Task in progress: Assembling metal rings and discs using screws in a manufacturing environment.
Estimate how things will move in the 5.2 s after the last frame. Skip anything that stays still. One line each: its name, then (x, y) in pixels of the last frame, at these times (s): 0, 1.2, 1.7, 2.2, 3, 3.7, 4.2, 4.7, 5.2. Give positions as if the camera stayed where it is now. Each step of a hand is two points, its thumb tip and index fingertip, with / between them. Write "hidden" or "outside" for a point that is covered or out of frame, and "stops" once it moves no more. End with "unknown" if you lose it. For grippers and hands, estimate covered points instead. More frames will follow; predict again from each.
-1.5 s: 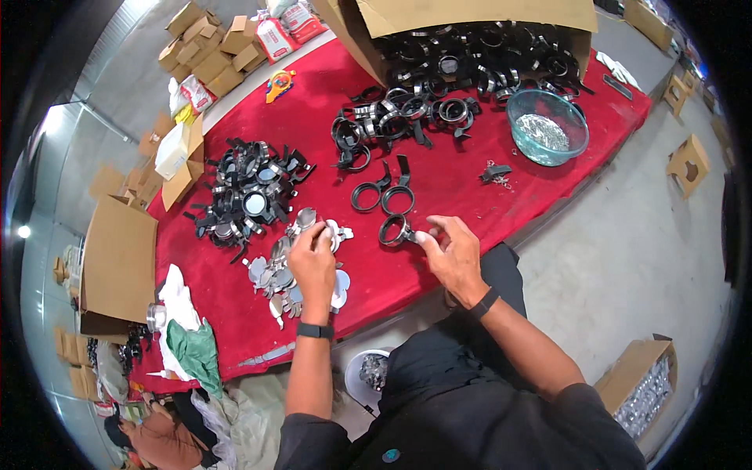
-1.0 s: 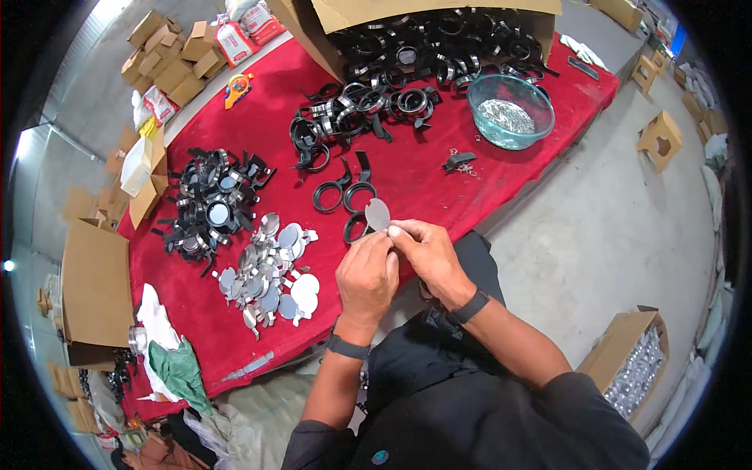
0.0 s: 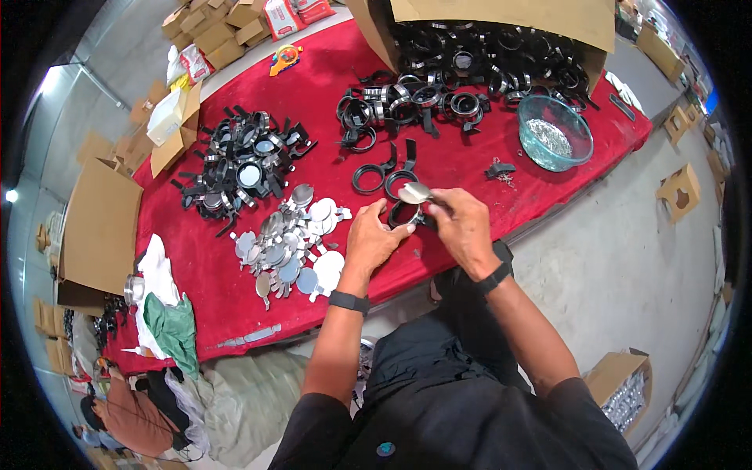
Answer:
round metal disc lid: (415, 193) (409, 204) (408, 202) (403, 203) (401, 206) (395, 207) (395, 208) (395, 209) (396, 215)
left hand: (410, 228)/(382, 201) (414, 220)/(398, 200) (413, 218)/(396, 199) (405, 221)/(396, 203) (394, 222)/(389, 204) (390, 221)/(390, 206) (388, 228)/(383, 212) (420, 221)/(422, 201) (552, 450)/(633, 357)
right hand: (437, 207)/(437, 195) (426, 212)/(423, 204) (425, 213)/(422, 204) (418, 216)/(419, 216) (406, 218)/(411, 218) (396, 203)/(401, 207) (393, 207)/(399, 210) (397, 206)/(401, 212) (408, 209)/(413, 207)

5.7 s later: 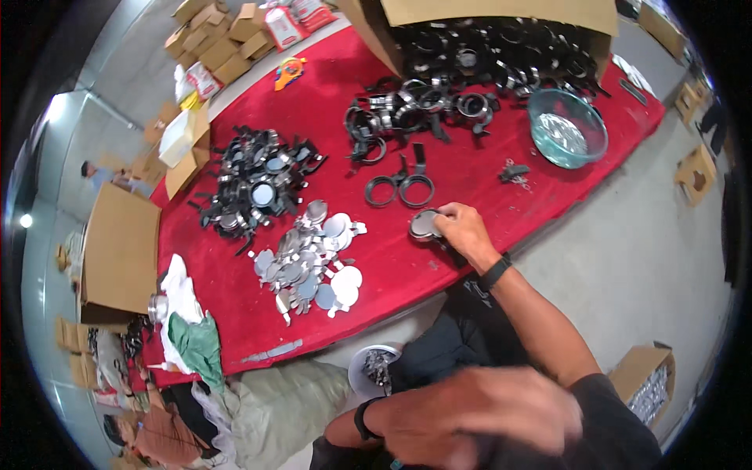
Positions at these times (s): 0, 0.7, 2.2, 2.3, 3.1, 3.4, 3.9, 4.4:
left hand: (507, 448)/(554, 397) (429, 257)/(405, 220) (431, 258)/(412, 225) (430, 257)/(412, 224) (424, 239)/(417, 219) (424, 235)/(418, 220) (420, 236)/(416, 218) (418, 238)/(415, 221)
right hand: (433, 217)/(434, 216) (429, 214)/(434, 214) (525, 187)/(527, 184) (523, 187)/(524, 184) (440, 233)/(429, 227) (434, 229)/(431, 221) (433, 232)/(431, 221) (538, 163)/(537, 158)

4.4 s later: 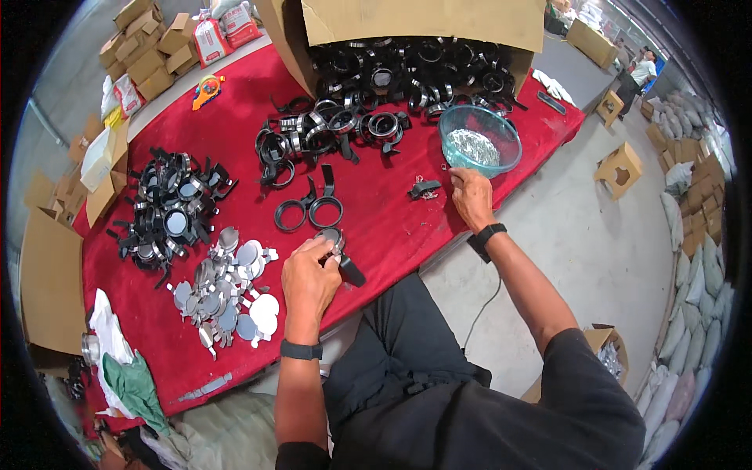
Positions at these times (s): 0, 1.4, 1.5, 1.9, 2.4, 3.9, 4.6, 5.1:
handful of small silver pins: hidden hidden hidden hidden (459, 144) (413, 206) (416, 200) (418, 195)
right hand: (452, 178)/(450, 173) (452, 164)/(447, 154) (462, 143)/(460, 133) (472, 154)/(475, 141) (465, 149)/(464, 149) (415, 204)/(411, 202) (426, 192)/(426, 189) (434, 188)/(425, 180)

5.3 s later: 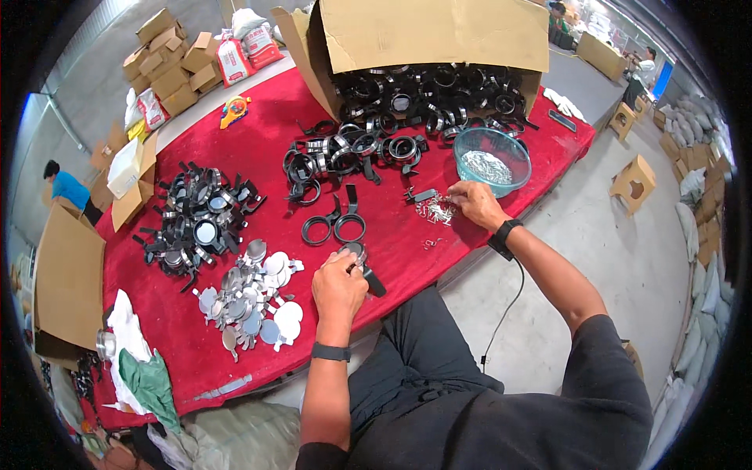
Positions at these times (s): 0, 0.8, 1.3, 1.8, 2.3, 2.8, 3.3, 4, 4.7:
left hand: (355, 269)/(352, 254) (354, 271)/(352, 266) (353, 271)/(350, 256) (353, 269)/(349, 254) (353, 270)/(349, 255) (350, 269)/(348, 255) (347, 274)/(345, 260) (343, 280)/(341, 264) (344, 281)/(339, 264)
right hand: (455, 198)/(449, 192) (443, 204)/(442, 201) (420, 221)/(419, 222) (389, 248)/(387, 250) (372, 262)/(365, 260) (365, 260)/(361, 257) (363, 264)/(357, 262) stops

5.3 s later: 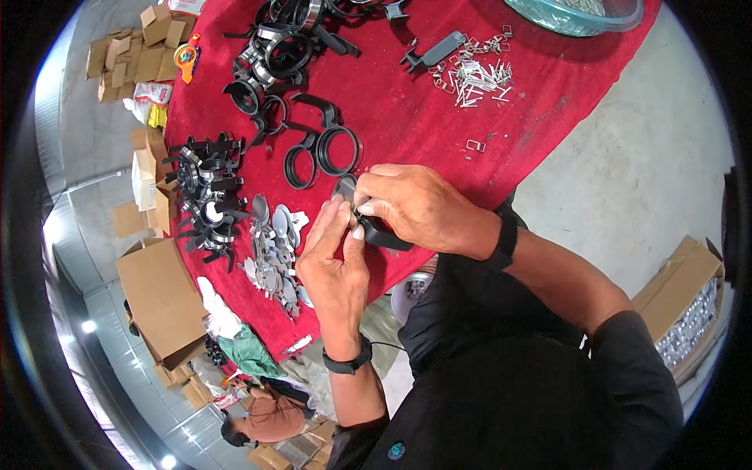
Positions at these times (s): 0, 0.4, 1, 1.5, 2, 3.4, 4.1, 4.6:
black and steel ring with handle: (349, 197) (349, 196) (356, 194) (357, 191) (359, 188) (366, 182) (374, 177) (370, 176)
round metal disc lid: (345, 190) (347, 190) (351, 188) (352, 185) (353, 181) (359, 178) stops
small flat gray tool: (442, 49) (442, 49) (442, 49) (442, 49) (442, 49) (393, 138) (408, 116) (416, 104)
left hand: (354, 229)/(343, 202) (355, 228)/(346, 202) (358, 227)/(350, 202) (362, 217)/(351, 193) (362, 210)/(353, 187) (371, 203)/(361, 181) (379, 195)/(373, 176) (378, 190)/(377, 186)
right hand: (367, 208)/(371, 201) (369, 209)/(372, 203) (386, 232)/(379, 222) (371, 201)/(376, 193) (379, 205)/(375, 193) (415, 156)/(411, 144) (400, 152)/(408, 158) (408, 135)/(413, 142)

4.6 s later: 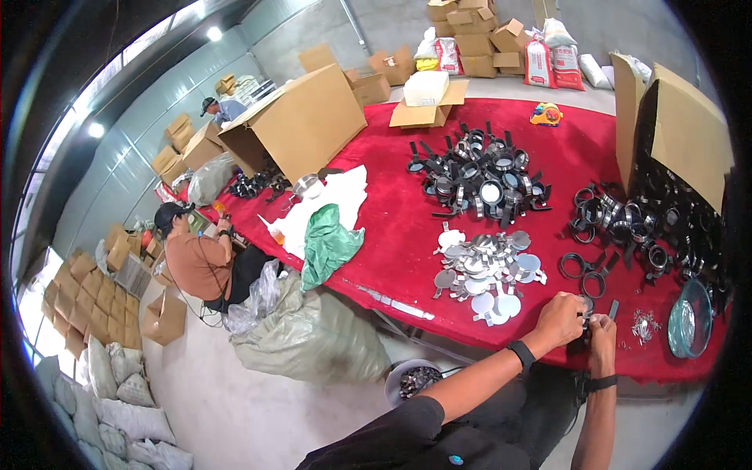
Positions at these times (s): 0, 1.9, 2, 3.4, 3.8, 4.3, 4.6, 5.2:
black and steel ring with handle: (585, 309) (585, 313) (584, 312) (583, 313) (581, 313) (598, 322) (546, 240) hidden
round metal disc lid: (584, 304) (587, 306) (586, 305) (585, 306) (583, 308) (599, 316) (546, 236) hidden
small flat gray tool: (613, 310) (620, 315) (611, 316) (591, 327) (614, 315) (610, 320) (609, 320) (617, 322)
left hand: (579, 317)/(578, 316) (584, 340)/(586, 309) (583, 340)/(585, 309) (583, 335)/(586, 307) (575, 333)/(582, 300) (557, 337)/(597, 307) (528, 225)/(541, 226) (564, 269)/(573, 248)
right hand: (593, 316)/(590, 320) (614, 329)/(618, 323) (610, 328)/(613, 321) (589, 334)/(595, 329) (608, 323)/(610, 320) (604, 324)/(604, 323) (603, 326)/(604, 324) (606, 329)/(621, 315)

